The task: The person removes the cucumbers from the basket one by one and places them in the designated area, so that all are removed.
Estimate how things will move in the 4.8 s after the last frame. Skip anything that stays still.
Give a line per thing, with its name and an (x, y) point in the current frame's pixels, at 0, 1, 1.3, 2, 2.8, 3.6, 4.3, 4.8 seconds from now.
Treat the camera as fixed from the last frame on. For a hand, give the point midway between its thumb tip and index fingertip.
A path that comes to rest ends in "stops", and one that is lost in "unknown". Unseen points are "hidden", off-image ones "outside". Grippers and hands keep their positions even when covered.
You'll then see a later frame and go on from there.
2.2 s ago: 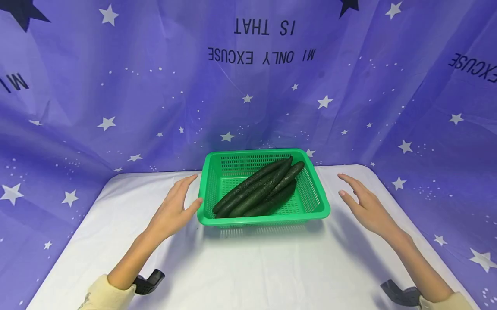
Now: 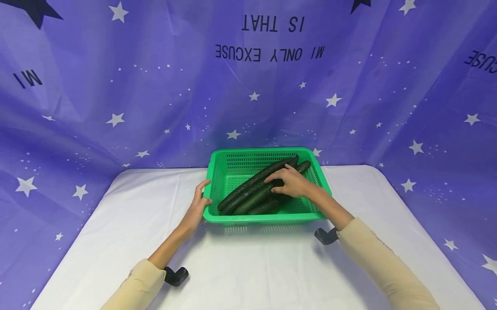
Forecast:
dark green cucumber: (267, 189) (272, 189) (275, 187) (294, 168) (346, 191) (341, 206) stops
right hand: (267, 188) (269, 191) (270, 189) (297, 169) (342, 179) (338, 192) stops

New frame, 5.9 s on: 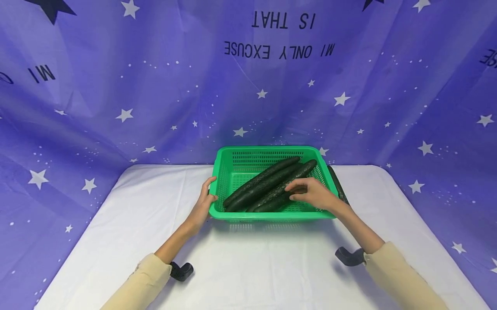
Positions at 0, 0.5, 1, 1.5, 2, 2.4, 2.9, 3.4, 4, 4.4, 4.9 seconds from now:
dark green cucumber: (285, 200) (285, 200) (285, 200) (283, 197) (295, 168) (318, 146) (358, 148) (369, 177) (361, 204) stops
right hand: (286, 196) (279, 203) (277, 205) (278, 202) (293, 168) (316, 143) (355, 139) (370, 163) (356, 186) (351, 189) (350, 191)

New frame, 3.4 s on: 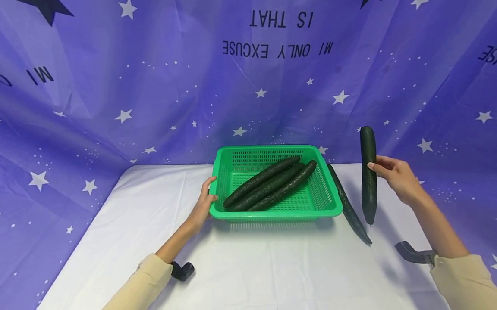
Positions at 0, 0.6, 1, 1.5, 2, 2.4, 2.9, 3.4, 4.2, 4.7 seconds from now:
dark green cucumber: (369, 176) (361, 202) (359, 205) stops
right hand: (370, 161) (356, 184) (351, 187) (350, 189) (351, 190) (354, 184) (338, 171) (301, 172) (272, 185) (270, 188)

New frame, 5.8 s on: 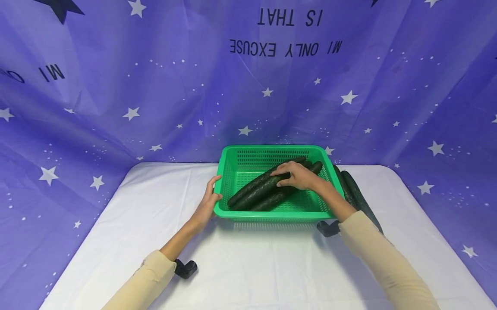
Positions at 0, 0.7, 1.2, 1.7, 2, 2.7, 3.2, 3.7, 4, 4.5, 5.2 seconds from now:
dark green cucumber: (274, 183) (286, 166) (320, 156) (360, 171) (376, 184) (377, 203) (373, 207) (371, 208) (371, 209) (363, 205) (363, 205)
right hand: (274, 181) (291, 165) (324, 157) (361, 169) (377, 177) (377, 195) (373, 198) (372, 200) (373, 201) (374, 189) (307, 184)

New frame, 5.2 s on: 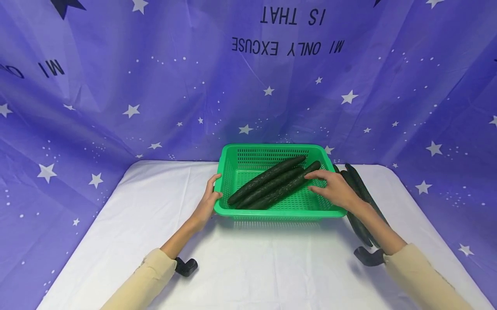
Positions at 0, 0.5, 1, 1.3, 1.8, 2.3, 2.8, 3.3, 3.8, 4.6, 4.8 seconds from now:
dark green cucumber: (287, 187) (287, 187) (287, 187) (287, 187) (286, 189) (286, 187) (287, 178) (316, 170) (360, 178) (392, 201) (392, 204)
right hand: (307, 184) (294, 187) (288, 189) (288, 190) (287, 191) (287, 188) (294, 175) (324, 172) (364, 180) (388, 195) (387, 197)

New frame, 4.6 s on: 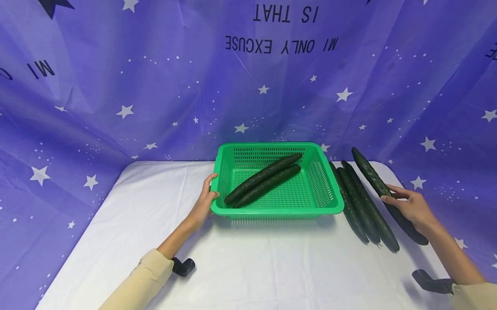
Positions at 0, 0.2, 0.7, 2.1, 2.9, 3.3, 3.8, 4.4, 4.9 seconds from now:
dark green cucumber: (388, 197) (387, 200) (383, 203) (385, 208) stops
right hand: (383, 192) (383, 194) (379, 196) (379, 188) (304, 171) (274, 174) (268, 172) stops

